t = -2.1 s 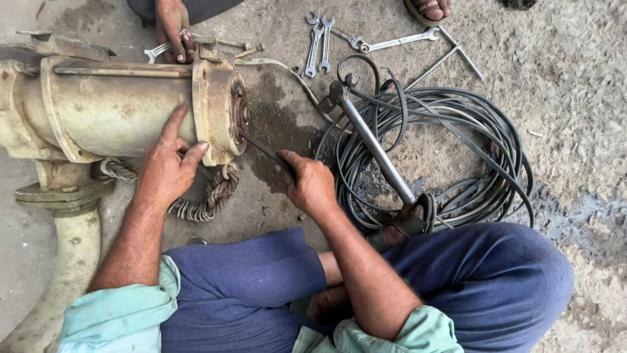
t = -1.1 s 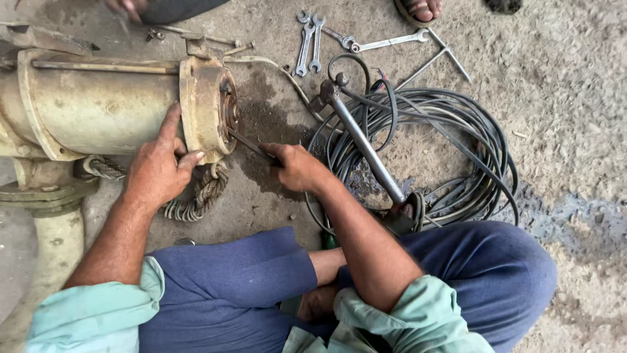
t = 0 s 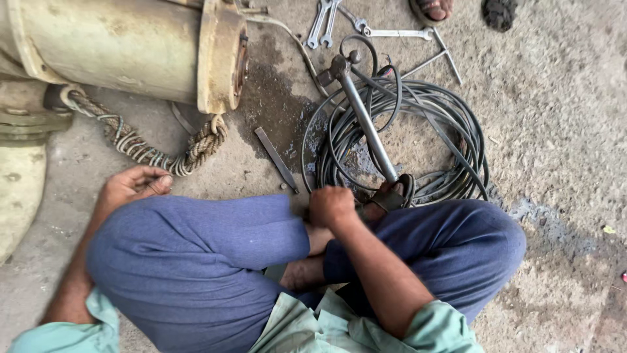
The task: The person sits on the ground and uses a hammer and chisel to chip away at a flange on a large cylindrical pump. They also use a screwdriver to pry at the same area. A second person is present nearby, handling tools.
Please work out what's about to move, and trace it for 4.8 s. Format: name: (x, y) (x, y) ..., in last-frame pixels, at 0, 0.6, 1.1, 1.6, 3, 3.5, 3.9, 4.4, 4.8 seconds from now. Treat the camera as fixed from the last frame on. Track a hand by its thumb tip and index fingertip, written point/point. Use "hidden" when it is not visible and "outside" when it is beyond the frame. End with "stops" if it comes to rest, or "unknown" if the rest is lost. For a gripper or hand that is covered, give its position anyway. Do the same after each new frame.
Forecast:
green-handled screwdriver: hidden hidden hidden hidden (261, 110) (251, 114) (248, 114) (251, 123) (234, 113)
left hand: (169, 183)/(169, 177) (163, 174)/(163, 168) (151, 166)/(155, 161) (97, 125)/(100, 128) (185, 88)/(178, 51) (185, 95)/(183, 53) (186, 100)/(179, 56) (187, 107)/(181, 52) (189, 105)/(180, 50)
right hand: (311, 205)/(323, 201) (301, 190)/(304, 191) unknown

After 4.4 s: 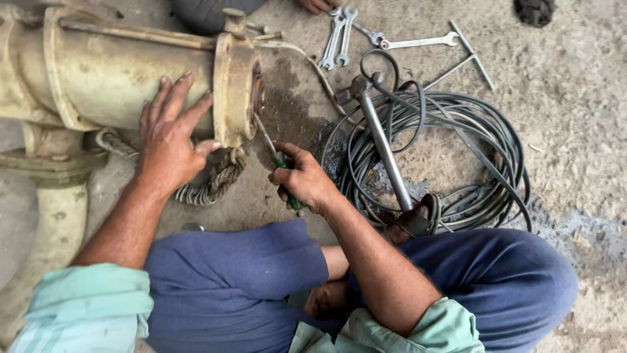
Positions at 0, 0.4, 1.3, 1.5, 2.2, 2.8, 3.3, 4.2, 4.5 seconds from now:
green-handled screwdriver: (280, 161) (263, 152) (245, 151) (250, 166) (289, 204) stops
left hand: (219, 149)/(212, 100) (221, 147)/(211, 98) (223, 149)/(211, 95) (222, 150)/(210, 95) (224, 148)/(210, 97) (226, 147)/(212, 101) (224, 147)/(211, 99) (236, 144)/(232, 127) (266, 175)/(279, 169)
right hand: (275, 175)/(276, 145) (247, 170)/(263, 145) (230, 155)/(247, 136) (239, 182)/(250, 162) (285, 124)/(282, 78) (279, 118)/(273, 81) (277, 141)/(286, 109) (296, 204)/(302, 193) (302, 194)/(304, 196)

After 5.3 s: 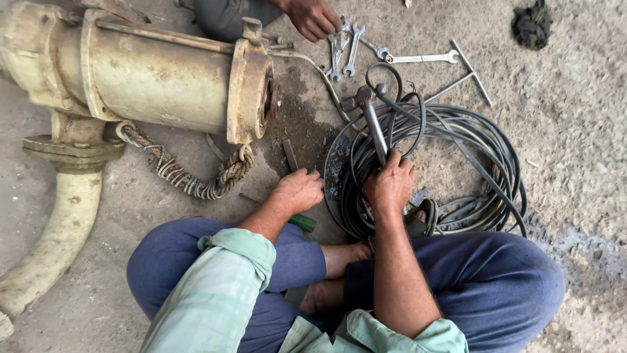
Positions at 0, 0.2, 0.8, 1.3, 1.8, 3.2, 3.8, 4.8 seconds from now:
flat dark metal chisel: (292, 162) (287, 159) (284, 160) (280, 160) (289, 177) stops
steel-handled ball-peen hammer: (380, 147) (375, 148) (345, 137) (336, 157) (349, 149) (319, 147) (303, 168) (351, 169)
left hand: (314, 197)/(310, 197) (314, 188)/(318, 188) (315, 189)/(311, 189) (313, 180)/(312, 181) (289, 176)/(294, 171) (246, 142)/(231, 132) (242, 145)/(224, 137) (266, 181)/(251, 183)
right hand: (378, 172)/(393, 151) (372, 175)/(385, 158) (342, 165)/(350, 170) (341, 172)/(347, 180) (325, 167)/(331, 158) (320, 154)/(318, 169) (285, 179)/(294, 175) (334, 177)/(339, 175)

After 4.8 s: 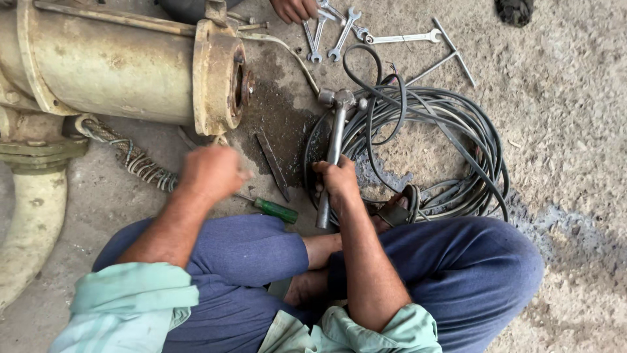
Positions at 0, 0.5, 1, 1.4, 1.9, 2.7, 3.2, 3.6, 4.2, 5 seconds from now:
flat dark metal chisel: (272, 165) (268, 151) (304, 156) (234, 36) (239, 52) (304, 117) (301, 157) stops
green-handled screwdriver: (261, 204) (261, 204) (261, 204) (261, 204) (261, 204) (261, 204) (277, 213) (289, 124) (211, 48) (217, 66)
steel-handled ball-peen hammer: (333, 155) (330, 157) (328, 156) (325, 154) (324, 153) (322, 149) (345, 151) (355, 148) (327, 144) (246, 94)
left hand: (245, 171)/(229, 173) (285, 185)/(286, 183) (291, 156)/(294, 145) (241, 40)/(246, 6) (247, 56)/(250, 27) (292, 128)/(304, 108) (285, 204)/(284, 204) (289, 139)/(291, 121) (248, 63)/(224, 25) (266, 68)/(240, 27)
right hand: (317, 164)/(322, 161) (311, 165)/(317, 161) (313, 164)/(320, 157) (313, 163)/(321, 157) (315, 164)/(323, 158) (331, 150)/(345, 142) (339, 157)/(353, 148) (347, 155)/(360, 145) (337, 151)/(357, 119) (299, 97)/(307, 22)

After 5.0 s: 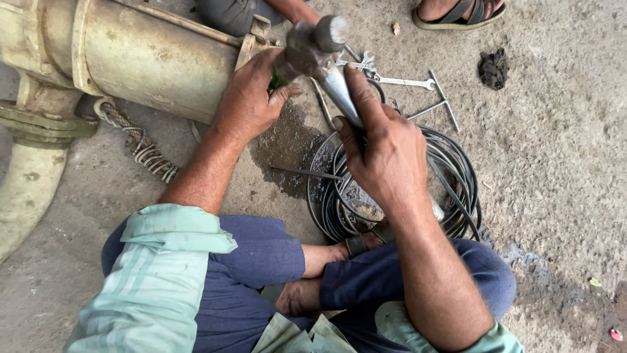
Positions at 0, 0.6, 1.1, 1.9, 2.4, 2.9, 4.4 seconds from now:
green-handled screwdriver: (277, 80) (291, 82) (297, 84) (262, 60) (255, 54) (264, 52) (265, 62)
steel-handled ball-peen hammer: (349, 106) (368, 103) (401, 107) (359, 153) (309, 198) (299, 202) (299, 202)
left hand: (302, 89)/(289, 52) (307, 92)/(295, 57) (308, 97)/(300, 67) (279, 75)/(270, 51) (274, 70)/(264, 46) (278, 70)/(271, 64) (302, 73)/(282, 84)
right hand: (338, 117)/(360, 61) (358, 114)/(383, 58) (372, 114)/(409, 64) (342, 166)/(362, 128) (301, 195)/(289, 181) (268, 122)/(287, 94) (276, 114)/(278, 93)

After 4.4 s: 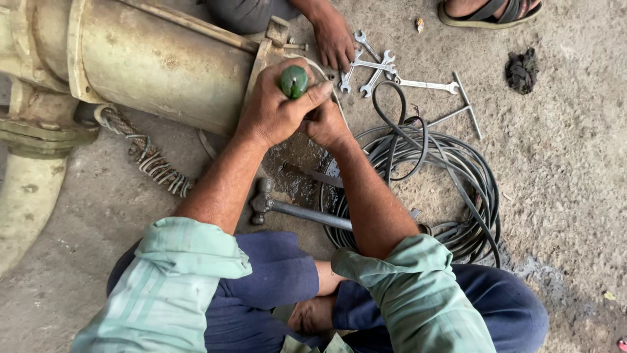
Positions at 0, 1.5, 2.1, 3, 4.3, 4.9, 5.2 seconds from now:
flat dark metal chisel: (319, 176) (324, 111) hidden hidden (338, 165) (358, 97) (358, 97)
green-handled screwdriver: (293, 83) (269, 98) (256, 90) (266, 105) (247, 104) (321, 143) (333, 183)
small dark ring: hidden hidden (289, 112) (295, 125) stops
left hand: (329, 88)/(304, 98) (305, 96)/(288, 104) (295, 85)/(279, 98) (288, 97)/(279, 106) (278, 87)/(265, 95) (329, 156)/(321, 141) (326, 193)/(330, 171)
right hand: (291, 121)/(294, 98) (344, 120)/(347, 124) (315, 58)/(322, 67) (304, 77)/(310, 74) (358, 176)/(354, 165) (348, 180)/(353, 172) (324, 224)/(328, 211)

